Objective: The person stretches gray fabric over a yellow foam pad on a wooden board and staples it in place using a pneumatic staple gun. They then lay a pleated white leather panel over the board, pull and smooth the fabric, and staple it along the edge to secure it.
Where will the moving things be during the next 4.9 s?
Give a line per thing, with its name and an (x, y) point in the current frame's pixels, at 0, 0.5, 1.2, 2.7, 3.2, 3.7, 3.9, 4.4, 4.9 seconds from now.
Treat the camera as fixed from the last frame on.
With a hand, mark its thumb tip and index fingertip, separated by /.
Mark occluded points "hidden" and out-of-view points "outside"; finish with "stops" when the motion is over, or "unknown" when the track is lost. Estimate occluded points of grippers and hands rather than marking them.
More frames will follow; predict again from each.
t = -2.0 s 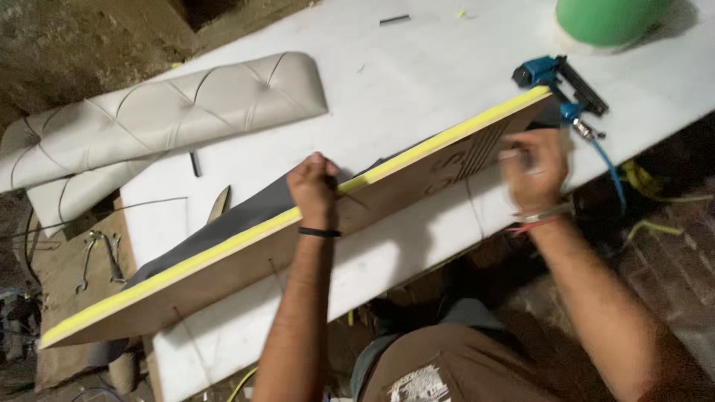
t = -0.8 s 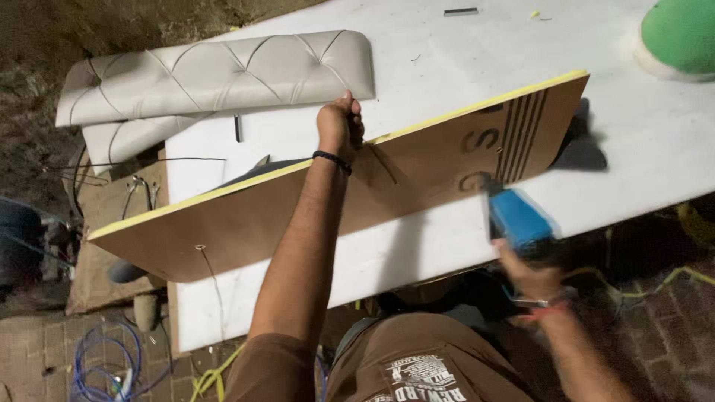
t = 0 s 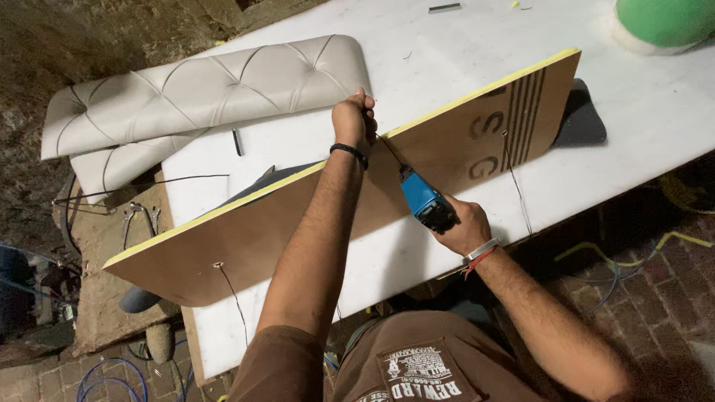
wooden board with yellow foam pad: (355, 188) (331, 196) (360, 205) (348, 217) (381, 246) (377, 248) (374, 248) (368, 251) (361, 248)
gray fabric: (274, 179) (248, 198) (357, 154) (353, 165) (355, 187) (363, 187) (361, 186) (368, 182) (372, 179)
blue pneumatic staple gun: (427, 202) (518, 160) (614, 69) stops
left hand: (357, 88)/(367, 105) (319, 116)/(330, 137) (347, 175)/(351, 200) (462, 197)/(474, 201) (533, 186)/(524, 191) (530, 191)/(523, 198) (526, 187)/(522, 200) (502, 188)/(502, 207) (539, 192)/(530, 201)
right hand: (430, 217)/(430, 194) (510, 183)/(524, 163) (513, 147)/(480, 115) (503, 145)/(478, 124) (493, 150)/(471, 135) (472, 159)/(467, 157) (479, 154)/(472, 153) (537, 204)/(467, 164) (522, 192)/(466, 165)

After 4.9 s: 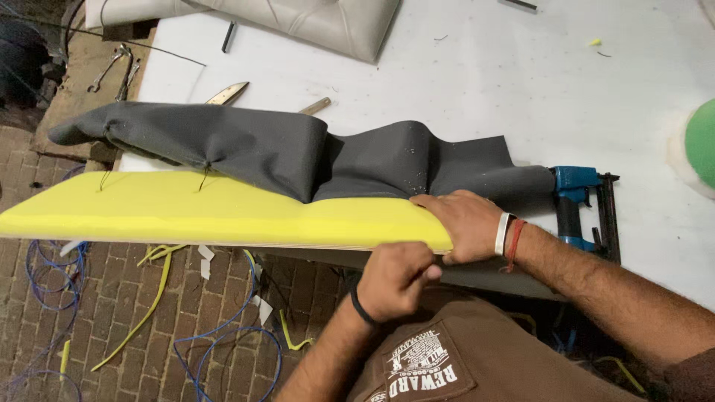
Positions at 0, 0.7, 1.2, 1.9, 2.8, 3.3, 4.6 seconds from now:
wooden board with yellow foam pad: (246, 216) (262, 156) (266, 147) (270, 147) (269, 146) (268, 147) (319, 174)
gray fabric: (311, 156) (278, 116) (255, 107) (237, 101) (234, 100) (233, 102) (334, 111)
blue pneumatic staple gun: (584, 204) (579, 197) (446, 223) (428, 195) (428, 189) (531, 196) (533, 193)
left hand: (435, 268)/(424, 269) (380, 62)/(389, 81) (391, 42)/(401, 60) (404, 40)/(414, 53) (399, 35)/(408, 49) (397, 41)/(405, 59) (282, 198)/(274, 195)
right hand: (443, 254)/(411, 197) (537, 209)/(588, 182) (439, 241)/(460, 202) (430, 212)/(444, 182) (426, 207)/(442, 173) (519, 211)/(541, 197) (457, 171)/(438, 142)

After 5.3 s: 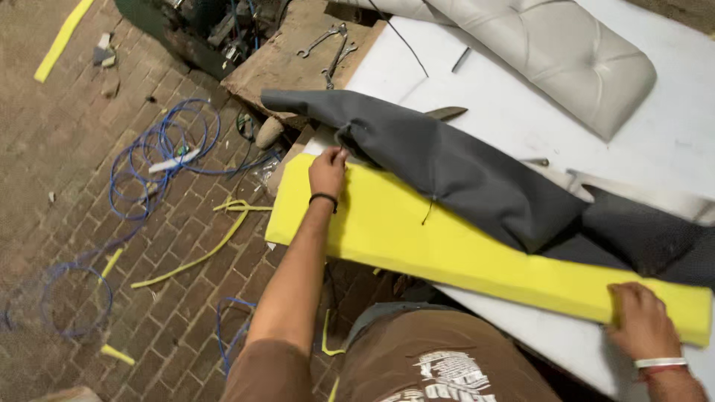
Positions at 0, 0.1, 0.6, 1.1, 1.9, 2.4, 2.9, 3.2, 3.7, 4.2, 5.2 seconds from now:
wooden board with yellow foam pad: (469, 251) (465, 250) (435, 257) (451, 263) (461, 231) (494, 182) (495, 182) (489, 181) (482, 192) (491, 202) (498, 173)
gray fabric: (514, 201) (510, 198) (484, 195) (471, 200) (482, 168) (494, 137) (495, 138) (494, 138) (495, 150) (503, 157) (486, 125)
left hand: (345, 151)/(344, 150) (340, 167)/(343, 168) (339, 222)/(335, 208) (319, 248)/(328, 215) (310, 223)/(329, 178) (373, 192)/(369, 188) (310, 258)/(314, 258) (318, 261)/(320, 254) (285, 268)/(274, 252) (338, 215)/(339, 220) (312, 58)/(312, 79)
right hand: (611, 326)/(621, 287) (587, 306)/(598, 275) (344, 187)/(353, 140) (372, 218)/(360, 206) (355, 243)/(345, 167) (373, 171)/(357, 121) (376, 174)/(362, 125) (372, 175)/(359, 125) (374, 187)/(362, 139) (372, 192)/(359, 144) (645, 316)/(696, 323)

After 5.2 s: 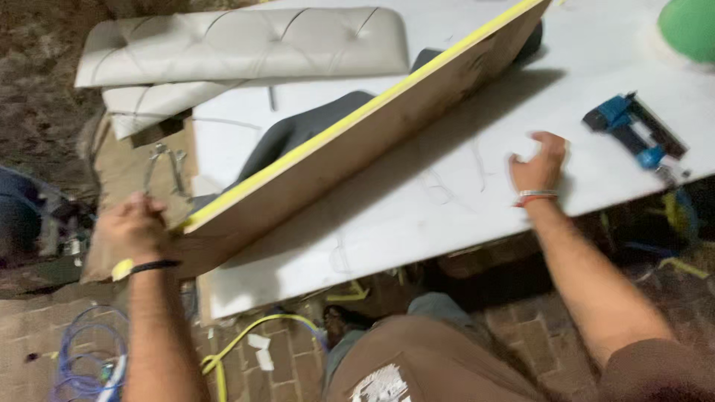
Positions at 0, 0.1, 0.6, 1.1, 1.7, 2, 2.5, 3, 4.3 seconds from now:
wooden board with yellow foam pad: (352, 145) (343, 141) (335, 139) (345, 141) (342, 145) (341, 143) (345, 143) (362, 143) (362, 152)
gray fabric: (313, 123) (306, 120) (295, 126) (278, 135) (272, 141) (269, 143) (268, 144) (325, 121) (344, 111)
blue pneumatic staple gun: (632, 130) (632, 130) (552, 144) (255, 263) (231, 260) (238, 257) (261, 255) (431, 180) (437, 199)
left hand: (134, 187)/(150, 201) (123, 183)/(139, 192) (112, 171)/(131, 182) (145, 155)/(165, 169) (170, 149)/(194, 166) (169, 148)/(192, 166) (168, 151)/(188, 168) (183, 205)/(200, 217) (352, 218)/(349, 222)
right hand: (510, 149)/(532, 127) (566, 153)/(599, 128) (531, 167)/(547, 145) (276, 273)/(268, 245) (256, 267)/(252, 237) (262, 264)/(258, 235) (284, 264)/(281, 235) (430, 191)/(434, 168) (362, 165)/(338, 152)

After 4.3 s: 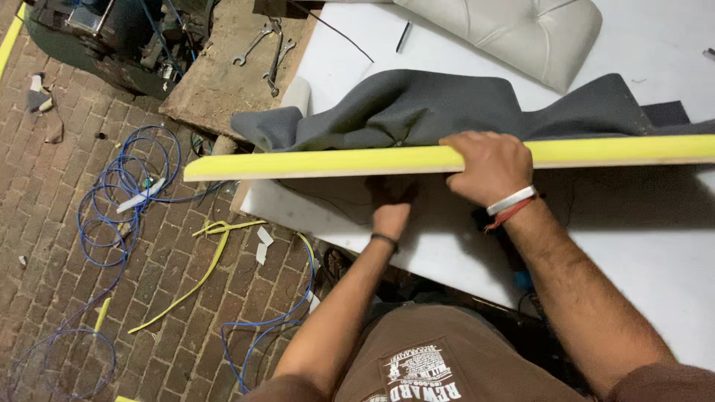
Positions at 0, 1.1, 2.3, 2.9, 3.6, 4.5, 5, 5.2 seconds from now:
wooden board with yellow foam pad: (469, 159) (464, 214) (468, 214) (467, 222) (465, 133) (474, 134) stops
gray fabric: (480, 106) (487, 138) (490, 143) (480, 156) (473, 96) outside stops
blue pneumatic staple gun: (514, 259) (514, 259) (514, 259) (516, 240) (519, 224) (400, 175) (410, 177) (410, 177)
left hand: (410, 204)/(405, 204) (423, 242)/(419, 243) (411, 227)/(413, 242) (425, 257)/(420, 265) (400, 67)/(400, 88) (446, 100)/(439, 111) stops
right hand: (459, 172)/(445, 143) (411, 181)/(404, 158) (427, 243)/(405, 177) (401, 246)/(392, 196) (493, 246)/(532, 217) (402, 195)/(419, 165) (412, 198)/(423, 180) (412, 196)/(422, 182)

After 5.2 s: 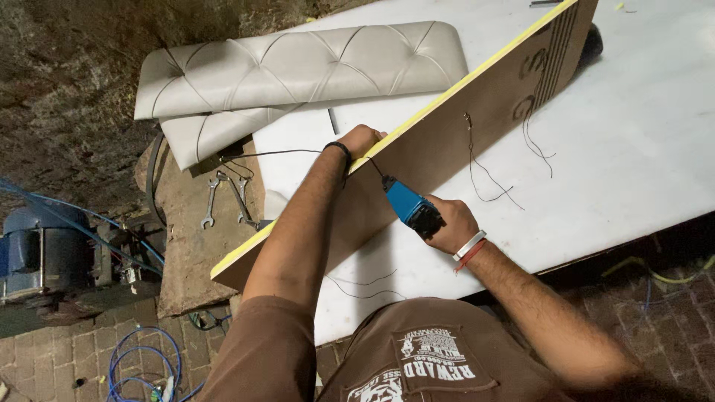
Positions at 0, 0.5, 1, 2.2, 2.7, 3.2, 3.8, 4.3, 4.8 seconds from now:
wooden board with yellow foam pad: (422, 147) (411, 173) (421, 190) (438, 203) stops
gray fabric: (592, 45) (595, 47) (501, 88) (613, 99) stops
blue pneumatic staple gun: (413, 208) (525, 202) (664, 129) (685, 121) stops
thin metal blade: (333, 121) (333, 121) (333, 121) (333, 121) (402, 133) (561, 131) (517, 129) (511, 139) (449, 174)
left hand: (387, 134)/(382, 144) (409, 145)/(385, 152) (404, 187)/(372, 192) (334, 136)/(322, 144) (390, 148)/(393, 148) (514, 143)/(494, 143) (488, 170)/(489, 175) (445, 192)/(425, 197) (425, 196)/(430, 200)
right hand: (418, 221)/(418, 205) (520, 225)/(528, 215) (652, 163)/(661, 123) (443, 197)/(443, 163) (464, 181)/(458, 166) (547, 148)/(537, 143) (507, 153)/(493, 134) (508, 146)/(490, 143) (447, 182)/(433, 172)

